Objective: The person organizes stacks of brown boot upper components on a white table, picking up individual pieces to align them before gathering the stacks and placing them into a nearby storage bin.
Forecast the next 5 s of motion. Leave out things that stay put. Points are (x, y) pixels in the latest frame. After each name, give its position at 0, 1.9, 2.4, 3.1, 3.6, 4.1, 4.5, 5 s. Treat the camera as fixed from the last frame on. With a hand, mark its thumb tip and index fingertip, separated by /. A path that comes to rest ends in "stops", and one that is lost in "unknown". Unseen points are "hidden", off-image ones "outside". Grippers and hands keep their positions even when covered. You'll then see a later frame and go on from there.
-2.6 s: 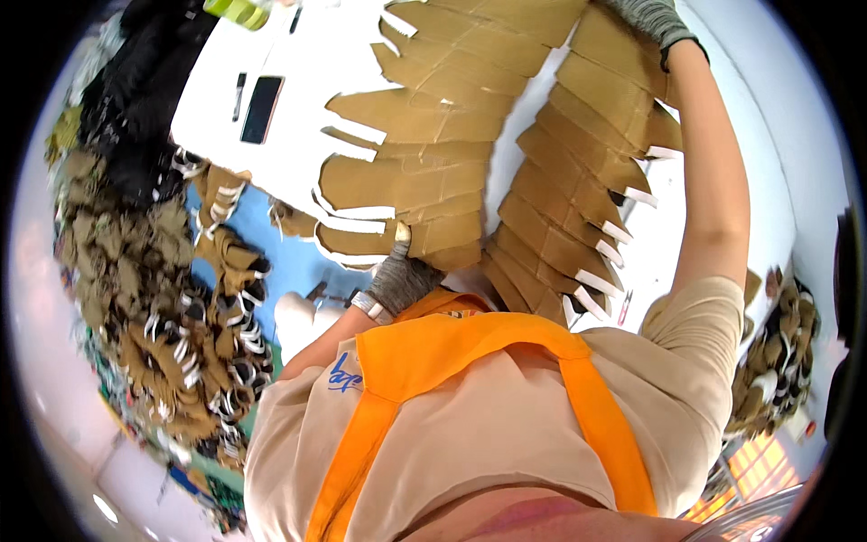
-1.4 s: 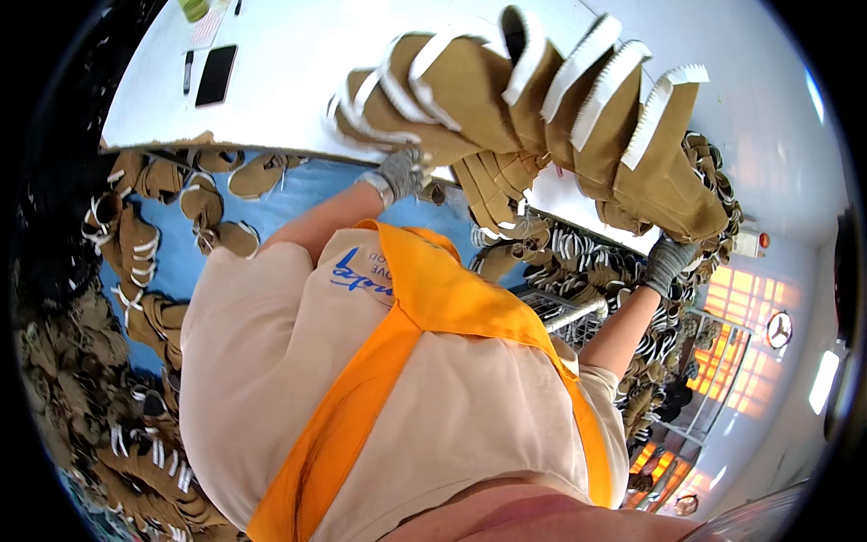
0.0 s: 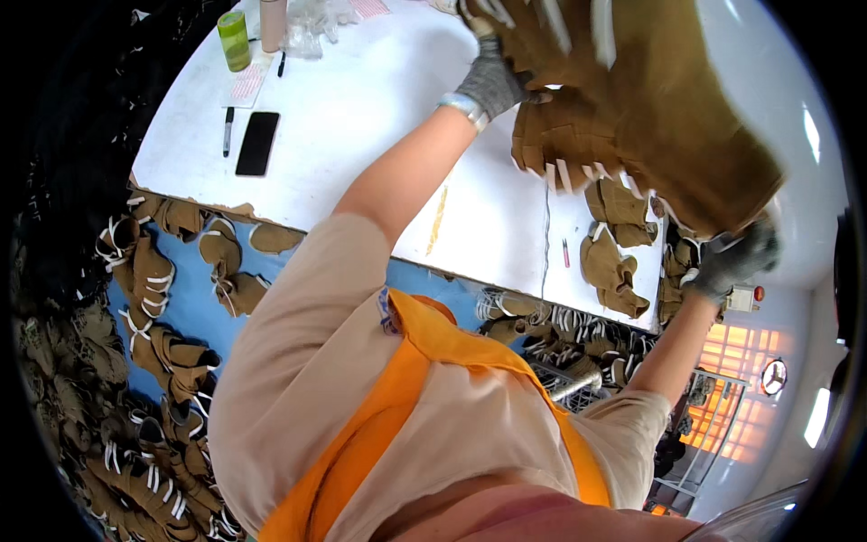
stack of brown boot uppers: (630, 115) (449, 192) (469, 177) (650, 322) (569, 455) (540, 457) (540, 457) hidden
left hand: (478, 18)/(531, 25) (390, 249)/(386, 240) (403, 217)/(406, 200) (585, 340)/(583, 329) (574, 443)/(567, 440) (522, 435)/(511, 435) (494, 384)/(489, 374) (510, 219)/(511, 205)
right hand: (735, 216)/(752, 203) (466, 291)/(457, 293) (487, 264)/(494, 250) (678, 458)/(683, 433) (568, 516)/(568, 511) (527, 446)/(525, 443) (500, 370)/(505, 358) (573, 232)/(550, 212)

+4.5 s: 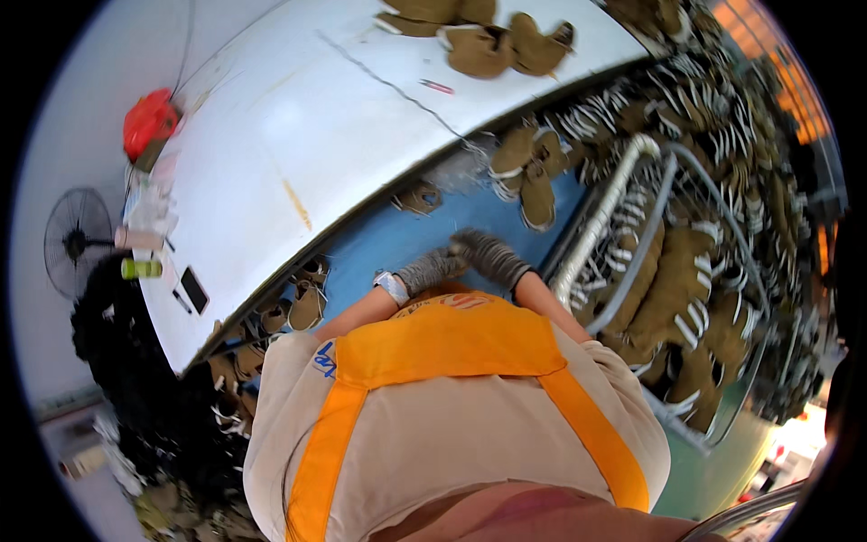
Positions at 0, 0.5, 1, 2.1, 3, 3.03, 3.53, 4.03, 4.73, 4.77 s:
red plastic bag: (149, 122) (149, 122) (149, 122) (149, 122) (156, 132) (157, 132) (159, 139) (167, 150) (154, 145) (155, 143)
left hand: (466, 264)/(468, 257) (234, 179)/(263, 156) (290, 150)/(286, 123) (196, 132)/(190, 126) (150, 118)/(149, 119) (151, 119)/(150, 121) (149, 126)/(147, 132) (152, 133)/(154, 137) (146, 125)/(149, 126) (150, 123)/(153, 124)
right hand: (464, 245)/(459, 230) (301, 106)/(267, 128) (308, 137)/(297, 134) (264, 122)/(268, 117) (242, 127)/(245, 124) stops

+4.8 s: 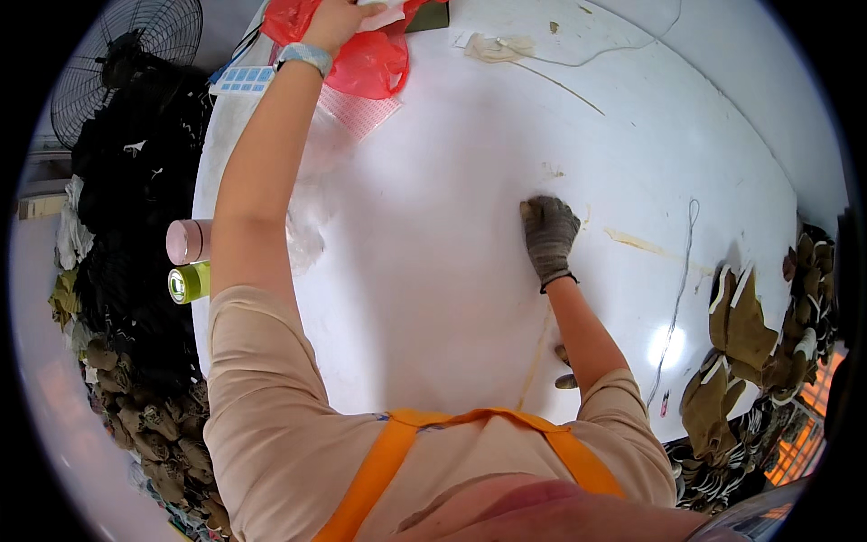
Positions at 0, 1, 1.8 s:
red plastic bag: (355, 49) (324, 54) (358, 51)
white tissue: (385, 15) (407, 56) (488, 117)
left hand: outside (403, 4)/(420, 3) (442, 91)/(456, 83)
right hand: (527, 207)/(534, 204) (403, 38)/(418, 56) (475, 147)/(482, 157)

